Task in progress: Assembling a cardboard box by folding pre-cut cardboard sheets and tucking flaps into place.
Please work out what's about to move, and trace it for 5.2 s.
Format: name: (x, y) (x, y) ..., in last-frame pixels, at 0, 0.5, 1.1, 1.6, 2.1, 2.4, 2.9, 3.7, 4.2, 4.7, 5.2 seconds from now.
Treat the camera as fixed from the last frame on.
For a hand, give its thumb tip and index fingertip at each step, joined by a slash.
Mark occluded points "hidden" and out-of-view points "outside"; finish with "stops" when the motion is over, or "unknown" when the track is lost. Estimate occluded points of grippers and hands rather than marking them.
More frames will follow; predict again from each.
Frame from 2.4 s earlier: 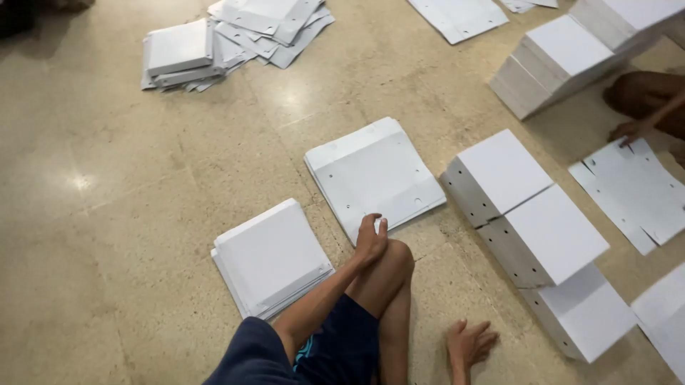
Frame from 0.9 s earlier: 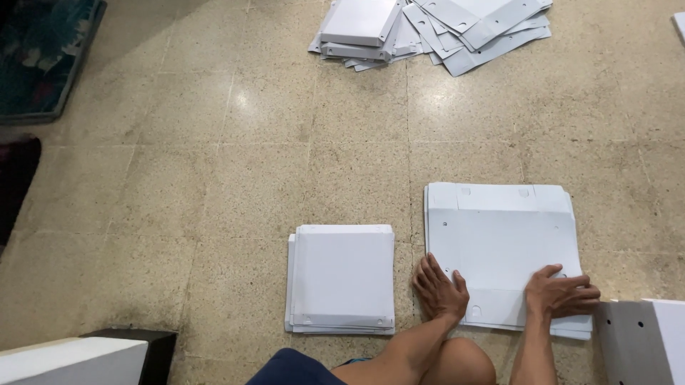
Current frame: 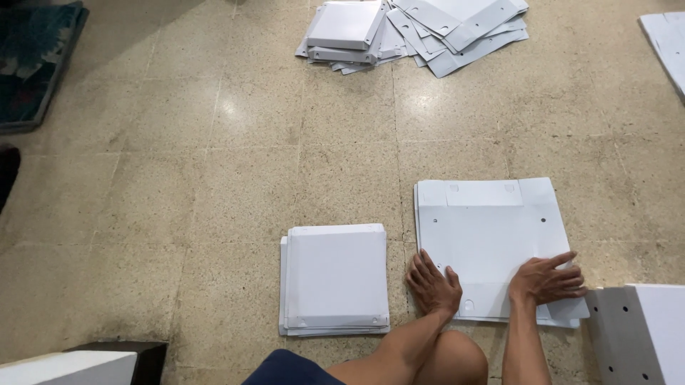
white and grey pre-cut cardboard sheet: (493, 248) (493, 247) (491, 243) (482, 241) (445, 235) (454, 240) (546, 328) outside outside outside outside
left hand: (449, 267)/(420, 249) (449, 267)/(421, 249) (452, 270)/(423, 252) (452, 272)/(424, 253) (451, 274)/(421, 257) (453, 275)/(422, 256) (451, 280)/(422, 267) (444, 276)/(422, 259) (451, 296)/(429, 274) outside outside
right hand: (551, 265)/(575, 255) (553, 268)/(570, 253) (556, 268)/(575, 254) (557, 263)/(565, 259) (439, 284)/(438, 276) (496, 287)/(493, 278) outside outside outside outside outside

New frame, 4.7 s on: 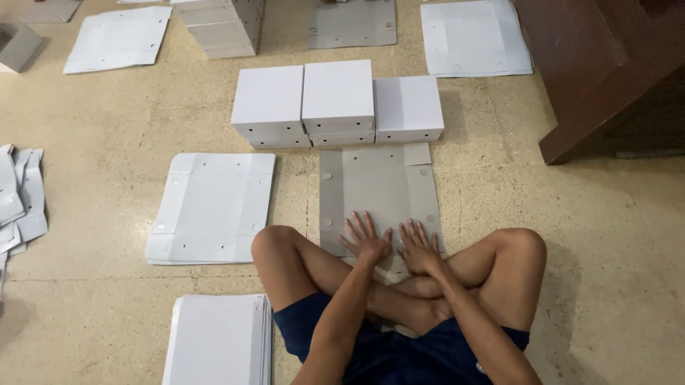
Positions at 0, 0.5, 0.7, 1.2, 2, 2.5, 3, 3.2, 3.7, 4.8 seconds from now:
left hand: (388, 230)/(366, 214) (383, 232)/(353, 211) (384, 203)/(360, 184) (365, 206)/(347, 191) (335, 234)/(322, 215) (374, 249)/(364, 236) (386, 243)/(374, 236) (387, 246)/(375, 238) (388, 251)/(377, 242) (397, 242)/(378, 232)
right hand: (401, 246)/(399, 226) (395, 247)/(400, 223) (390, 211)/(399, 187) (388, 209)/(400, 188) (412, 242)/(448, 219) (395, 241)/(397, 236) (397, 250)/(401, 228) (397, 252)/(402, 230) (398, 250)/(403, 230) (422, 224)/(444, 205)

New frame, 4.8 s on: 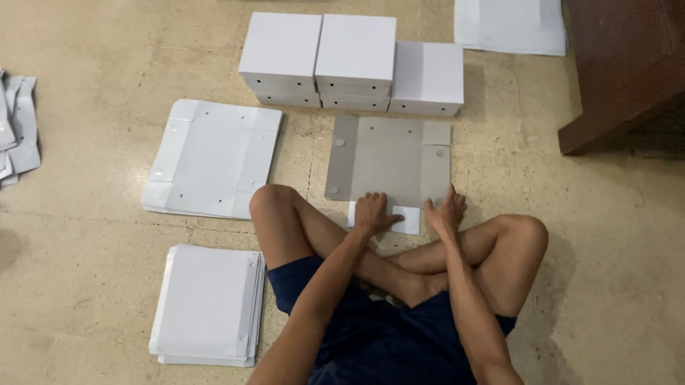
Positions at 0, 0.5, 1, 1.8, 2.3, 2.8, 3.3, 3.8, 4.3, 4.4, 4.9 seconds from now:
left hand: (402, 218)/(383, 205) (413, 208)/(397, 176) (408, 210)/(408, 175) (413, 204)/(405, 174) (406, 217)/(404, 181) (415, 213)/(404, 179) (407, 219)/(405, 181) (415, 215)/(411, 180) (416, 215)/(411, 180) (416, 216)/(410, 183) (415, 216)/(406, 189)
right hand: (428, 202)/(454, 186) (430, 185)/(435, 177) (397, 190)/(412, 184) (397, 153)/(412, 140) (395, 210)/(408, 204) (397, 160)/(407, 155) (394, 193)/(411, 186) (427, 164)/(441, 159) (406, 142)/(411, 137) (397, 149)/(411, 136) (395, 141)/(406, 121)

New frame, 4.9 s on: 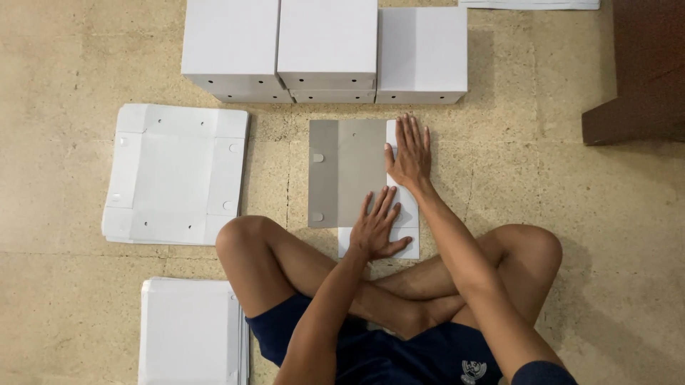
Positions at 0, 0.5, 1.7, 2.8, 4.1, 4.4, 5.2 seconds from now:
white and grey pre-cut cardboard sheet: (370, 185) (372, 188) (372, 191) stops
left hand: (411, 241)/(400, 204) (412, 242)/(398, 210) (410, 248)/(400, 216) (402, 257)/(403, 202) (339, 202)/(329, 195) (353, 238)/(362, 206) (343, 218)/(360, 158)
right hand: (385, 146)/(398, 120) (380, 160)/(393, 130) (384, 178)/(390, 151) (388, 211)/(396, 187) (359, 242)/(379, 196) (361, 243)/(374, 197) (361, 238)/(368, 201)

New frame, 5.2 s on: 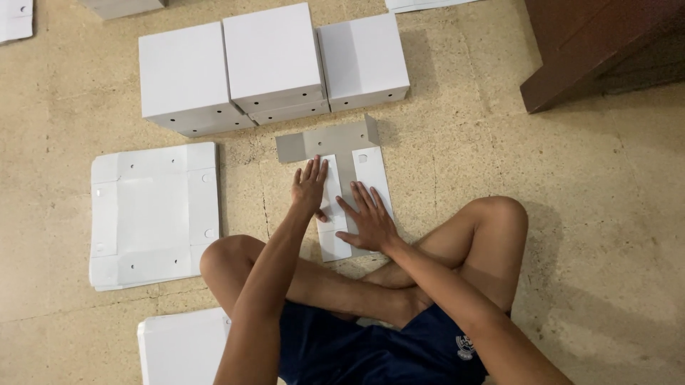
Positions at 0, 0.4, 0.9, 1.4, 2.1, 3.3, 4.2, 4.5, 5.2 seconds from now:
left hand: (321, 221)/(325, 162) (323, 230)/(328, 169) (326, 254)/(332, 186) (341, 261)/(328, 196) (332, 179)/(312, 158) (341, 165)/(325, 143) (342, 205)/(328, 182) (351, 211)/(334, 192) (382, 216)/(364, 190)
right hand: (335, 234)/(336, 198) (335, 233)/(336, 196) (334, 235)/(335, 198) (330, 244)/(331, 206) (330, 240)/(330, 207) (328, 239)/(329, 206) (335, 230)/(346, 201) (350, 213)/(361, 189) (338, 180)/(355, 154)

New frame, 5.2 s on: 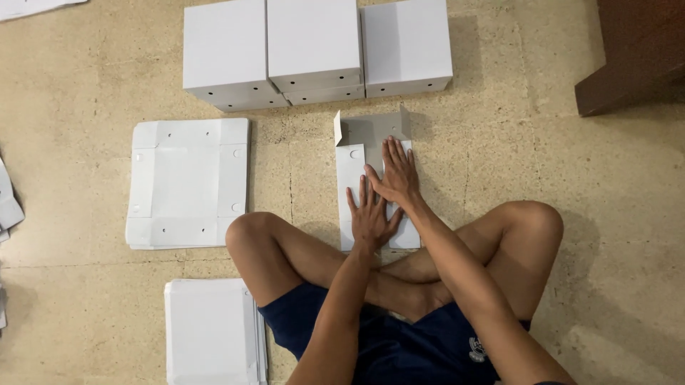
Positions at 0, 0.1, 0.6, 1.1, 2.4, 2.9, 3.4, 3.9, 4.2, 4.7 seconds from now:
left hand: (405, 208)/(389, 180) (407, 211)/(394, 180) (402, 212)/(391, 178) (401, 209)/(389, 177) (373, 154)/(347, 128) (372, 152)/(356, 123) stops
right hand: (363, 168)/(384, 143) (364, 167)/(383, 142) (387, 169)/(399, 160) (365, 127)/(387, 109) (372, 151)/(388, 126) (371, 150)/(384, 122) (370, 145)/(386, 115) (371, 143)/(392, 114) (372, 144)/(388, 114) (372, 144)/(383, 114)

